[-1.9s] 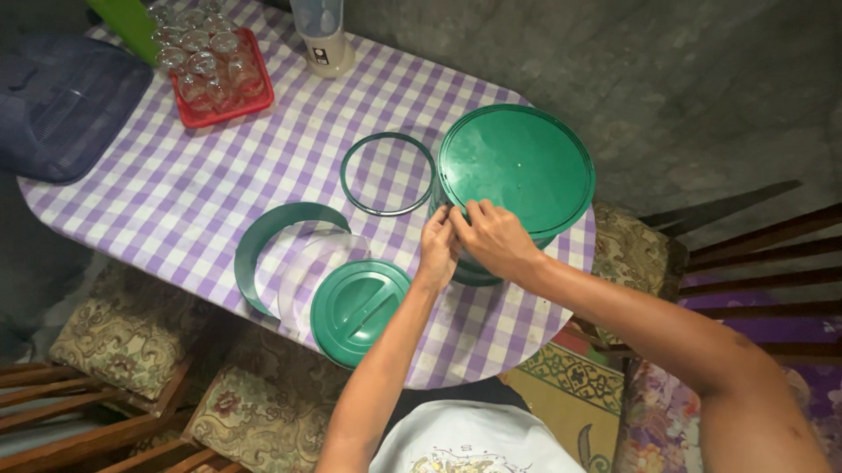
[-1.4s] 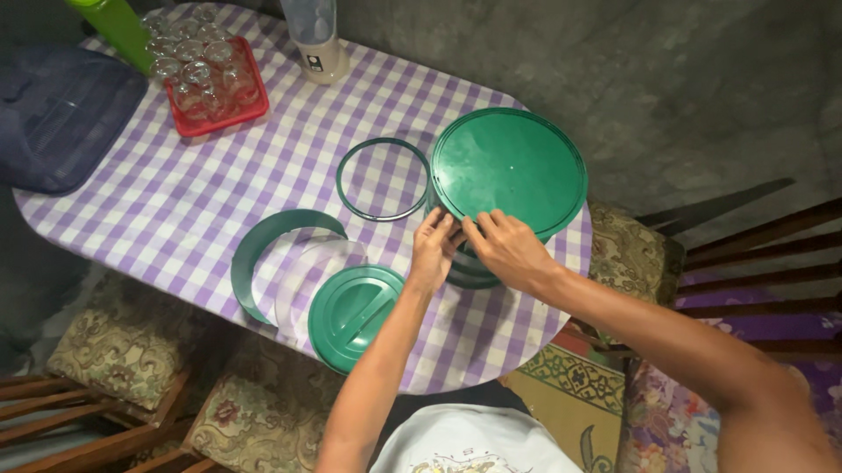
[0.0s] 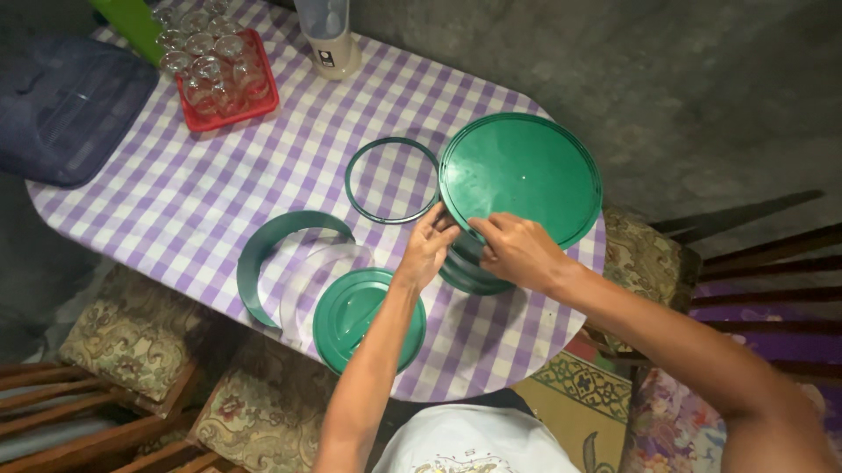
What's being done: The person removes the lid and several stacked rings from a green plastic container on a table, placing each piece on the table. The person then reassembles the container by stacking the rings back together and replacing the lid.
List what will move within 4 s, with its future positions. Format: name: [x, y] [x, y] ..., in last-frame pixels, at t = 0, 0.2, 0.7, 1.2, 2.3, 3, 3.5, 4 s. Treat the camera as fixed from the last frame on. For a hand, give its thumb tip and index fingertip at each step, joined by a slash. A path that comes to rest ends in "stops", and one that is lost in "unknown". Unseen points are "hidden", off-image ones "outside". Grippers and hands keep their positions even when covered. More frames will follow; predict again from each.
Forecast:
green tiered plastic container: [484, 265] [482, 265] [481, 265] [481, 270] [473, 254] [472, 257] [469, 250] [479, 255]
flat round green tray lid: [521, 180] [520, 179] [520, 180] [519, 184] [498, 175] [488, 172] [482, 166] [513, 172]
left hand: [455, 228]/[455, 196] [456, 230]/[454, 196] [457, 228]/[453, 193] [459, 225]/[455, 196] [419, 189]/[403, 174] [456, 235]/[417, 205] [441, 223]/[410, 188] [431, 188]/[423, 163]
right hand: [489, 251]/[472, 221] [488, 254]/[475, 223] [481, 245]/[486, 239] [493, 251]/[480, 220] [507, 249]/[499, 229] [499, 250]/[490, 224] [529, 230]/[524, 208] [508, 250]/[503, 229]

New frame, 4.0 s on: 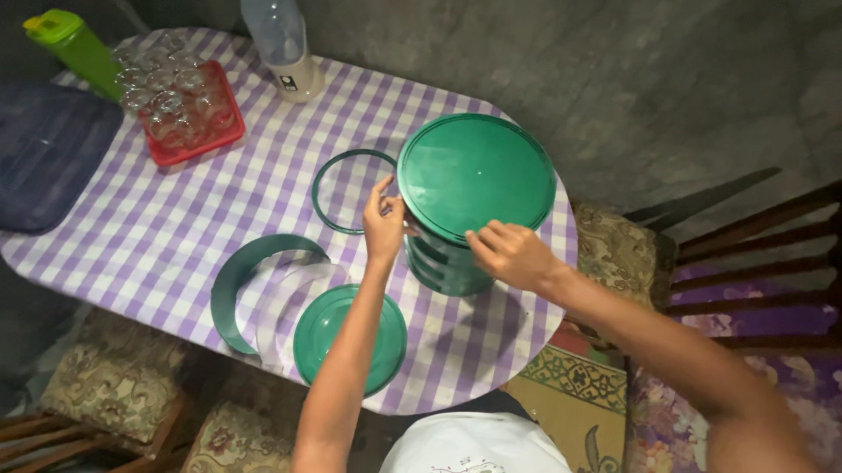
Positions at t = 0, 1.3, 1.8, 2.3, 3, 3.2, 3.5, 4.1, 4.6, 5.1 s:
green tiered plastic container: [453, 260] [451, 251] [451, 253] [454, 256] [468, 190] stops
flat round green tray lid: [476, 177] [461, 166] [464, 171] [466, 174] [473, 180] [476, 175] [475, 172] [461, 204] [363, 290] [379, 331]
left hand: [403, 199]/[393, 175] [410, 211]/[387, 174] [399, 206]/[390, 167] [417, 221]/[384, 189] [415, 207]/[402, 204] [425, 205]/[413, 202] [429, 216]/[412, 202] [382, 243]/[369, 213] [299, 310]/[292, 290] [317, 354]/[291, 369]
right hand: [479, 254]/[471, 234] [502, 233]/[485, 214] [504, 235]/[489, 216] [496, 246]/[482, 225] [528, 236]/[512, 225] [533, 225]/[532, 207] [539, 222]/[552, 177] [547, 195]/[539, 188] [427, 284]/[420, 266] [432, 322]/[431, 313]

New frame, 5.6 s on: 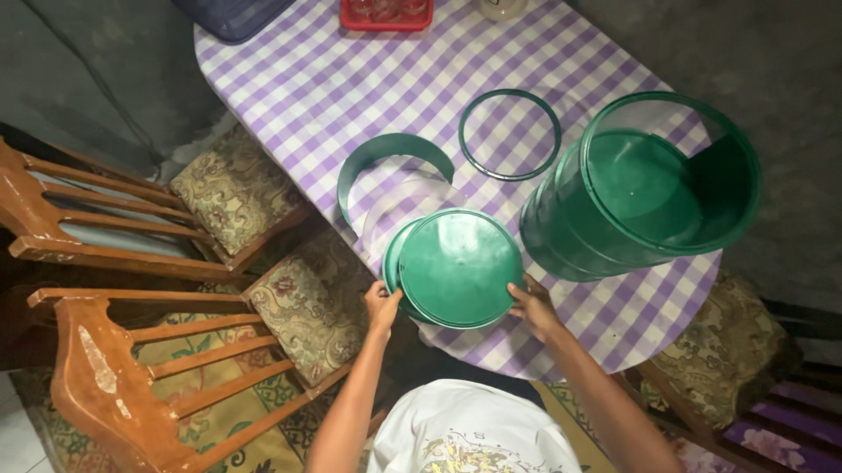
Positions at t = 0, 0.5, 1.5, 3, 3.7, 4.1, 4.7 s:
green tiered plastic container: [637, 189] [637, 189] [637, 189] [637, 189] [638, 199] [623, 196] [631, 206]
flat round green tray lid: [459, 268] [501, 271] [457, 280] [466, 286] stops
green lid with handle: [392, 260] [416, 266] hidden hidden hidden hidden hidden
left hand: [404, 279]/[395, 274] [416, 317]/[423, 305] [405, 287]/[394, 270] [435, 265]/[426, 246] [522, 187]/[520, 168] [519, 160]/[519, 152] [581, 162]/[581, 120]
right hand: [508, 284]/[511, 270] [544, 295]/[532, 278] [503, 295]/[510, 277] [529, 281]/[536, 268] [576, 202]/[583, 185] [618, 260]/[604, 226] [750, 267]/[727, 247]

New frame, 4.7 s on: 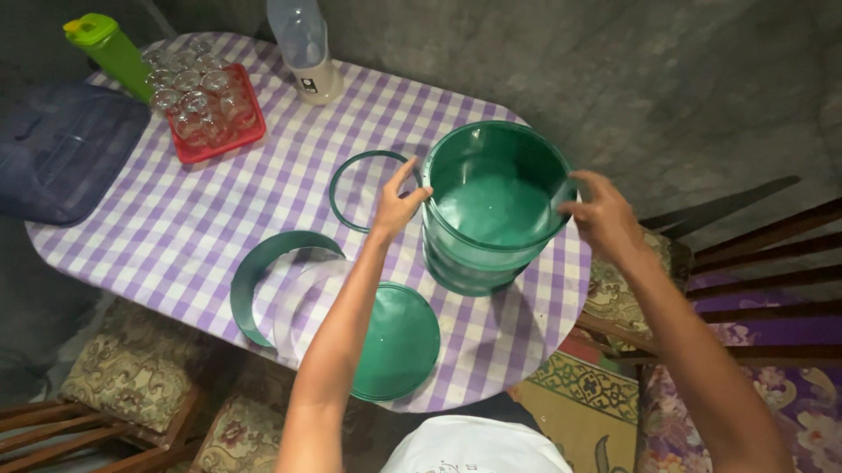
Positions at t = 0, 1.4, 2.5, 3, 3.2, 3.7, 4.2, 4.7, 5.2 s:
clear curved plastic panel: [476, 258] [444, 244] [443, 254] [451, 252] [449, 252] [457, 256] [448, 254] [441, 248] [441, 249]
left hand: [428, 191]/[414, 158] [477, 258]/[465, 241] [498, 275]/[497, 276] [484, 265]/[482, 259] [483, 263]/[480, 255] [529, 262]/[525, 256] [483, 268]/[482, 261] [455, 259]/[457, 252] [457, 261]/[458, 252]
right hand: [582, 219]/[559, 212] [474, 246]/[479, 234] [454, 248]/[468, 241] [507, 255]/[510, 239] [501, 255]/[504, 244] [497, 255]/[501, 242] [501, 257]/[503, 244] [467, 261]/[470, 241] [468, 257]/[469, 240]

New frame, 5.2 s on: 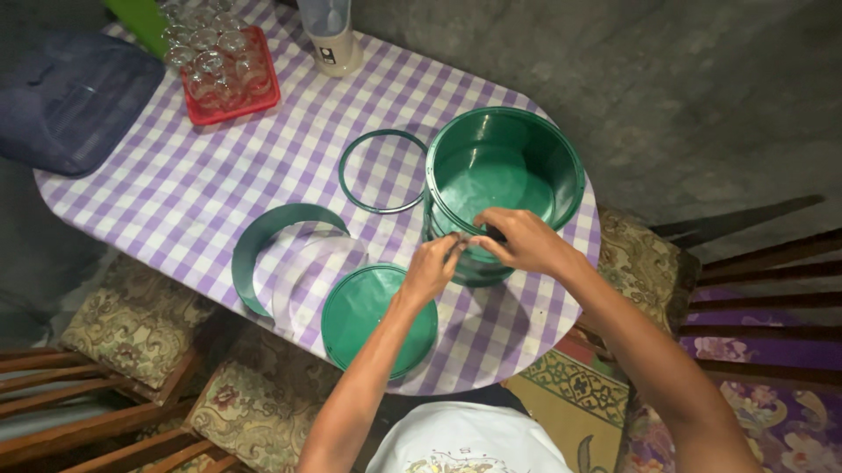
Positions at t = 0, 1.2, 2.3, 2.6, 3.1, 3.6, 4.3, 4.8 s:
clear curved plastic panel: [447, 231] [437, 227] [438, 213] [430, 214] [407, 206] [344, 242] [327, 302] [306, 269]
left hand: [462, 244]/[464, 236] [413, 185]/[419, 180] [437, 201]/[411, 192] [423, 188]/[422, 183] [394, 153]/[401, 153] [340, 168]/[376, 175] [327, 291]/[344, 284] [297, 325]/[284, 316]
right hand: [474, 242]/[477, 224] [482, 241]/[484, 230] [485, 246]/[487, 231] [486, 246]/[486, 232] [489, 249]/[487, 234] [480, 235]/[483, 213] [403, 277]/[391, 269] [369, 247]/[365, 242]

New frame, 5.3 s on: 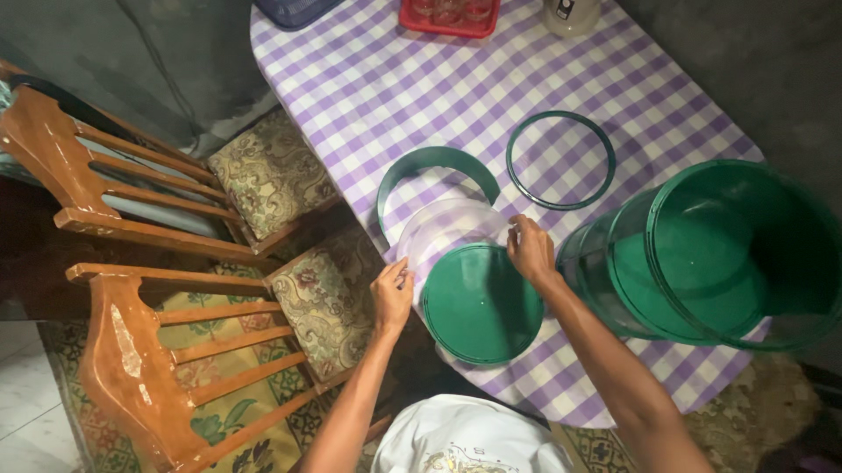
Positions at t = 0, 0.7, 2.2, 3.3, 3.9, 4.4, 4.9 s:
clear curved plastic panel: [439, 227] [441, 218] [459, 226] stops
left hand: [411, 272]/[406, 257] [406, 266]/[391, 250] [597, 264]/[599, 209] [657, 260]/[639, 208] [657, 262]/[637, 216] [655, 265]/[639, 215] [627, 293]/[622, 214]
right hand: [511, 232]/[512, 221] [510, 232]/[504, 214] [663, 248]/[703, 225] [646, 268]/[661, 237] [650, 255]/[655, 255] [644, 237]/[660, 248] [641, 242]/[655, 238]

